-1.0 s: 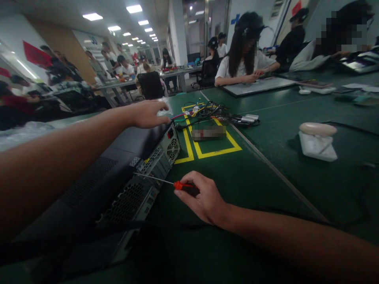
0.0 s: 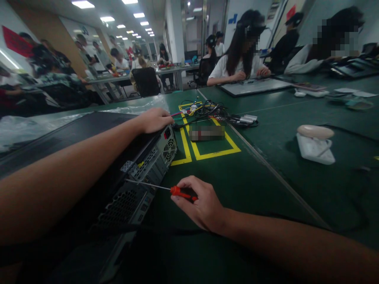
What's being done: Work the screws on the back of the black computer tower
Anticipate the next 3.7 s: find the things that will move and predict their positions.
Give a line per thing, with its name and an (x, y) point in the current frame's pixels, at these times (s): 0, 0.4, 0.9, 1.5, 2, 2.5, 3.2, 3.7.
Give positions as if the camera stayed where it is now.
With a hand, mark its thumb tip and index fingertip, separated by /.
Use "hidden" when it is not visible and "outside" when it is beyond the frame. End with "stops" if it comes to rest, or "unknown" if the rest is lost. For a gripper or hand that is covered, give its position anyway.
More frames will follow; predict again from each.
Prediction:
orange and black screwdriver: (174, 190) (172, 191) (173, 193) (173, 191) (172, 192) (172, 192) (180, 188) (185, 183)
black computer tower: (96, 186) (94, 185) (97, 186) (92, 188) (92, 191) (91, 191) (88, 191) (101, 180)
left hand: (173, 120)/(169, 128) (175, 122)/(171, 128) (177, 121)/(171, 125) (177, 121)/(172, 125) (177, 122)/(172, 125) (177, 121)/(172, 125) (180, 135)/(174, 126) (172, 134)/(171, 128)
right hand: (172, 197)/(175, 190) (173, 195)/(171, 197) (170, 200)/(174, 195) (170, 198)/(172, 193) (172, 194)/(170, 196) (170, 198)/(173, 194) (173, 195)/(182, 197) (179, 190)/(186, 192)

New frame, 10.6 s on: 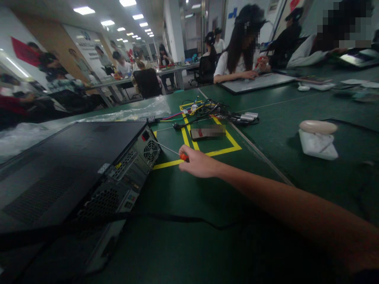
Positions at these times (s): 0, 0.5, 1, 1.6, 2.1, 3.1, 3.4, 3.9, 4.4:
orange and black screwdriver: (181, 155) (160, 186) (154, 189) (154, 189) (159, 189) (138, 158) (148, 160) (170, 174) (162, 190)
black computer tower: (77, 183) (72, 184) (71, 188) (70, 187) (69, 188) (68, 188) (76, 192) stops
right hand: (181, 167)/(180, 159) (162, 194)/(158, 185) (156, 196)/(153, 192) (156, 196)/(155, 193) (152, 201)/(161, 197) (121, 173)/(128, 176) (131, 175)/(138, 178) (167, 182)/(171, 180) (164, 195)/(158, 191)

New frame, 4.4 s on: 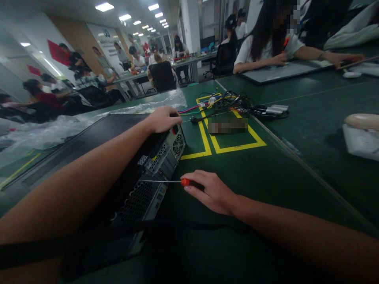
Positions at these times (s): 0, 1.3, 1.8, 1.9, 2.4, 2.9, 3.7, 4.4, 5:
black computer tower: (113, 178) (115, 173) (120, 171) stops
right hand: (185, 187)/(179, 183) (188, 181)/(188, 176) (186, 181)/(186, 177) (186, 182)/(186, 177) (187, 187)/(188, 180) (187, 184)/(187, 177) (187, 183)/(185, 180) (186, 186)/(187, 179) (185, 186)/(183, 178)

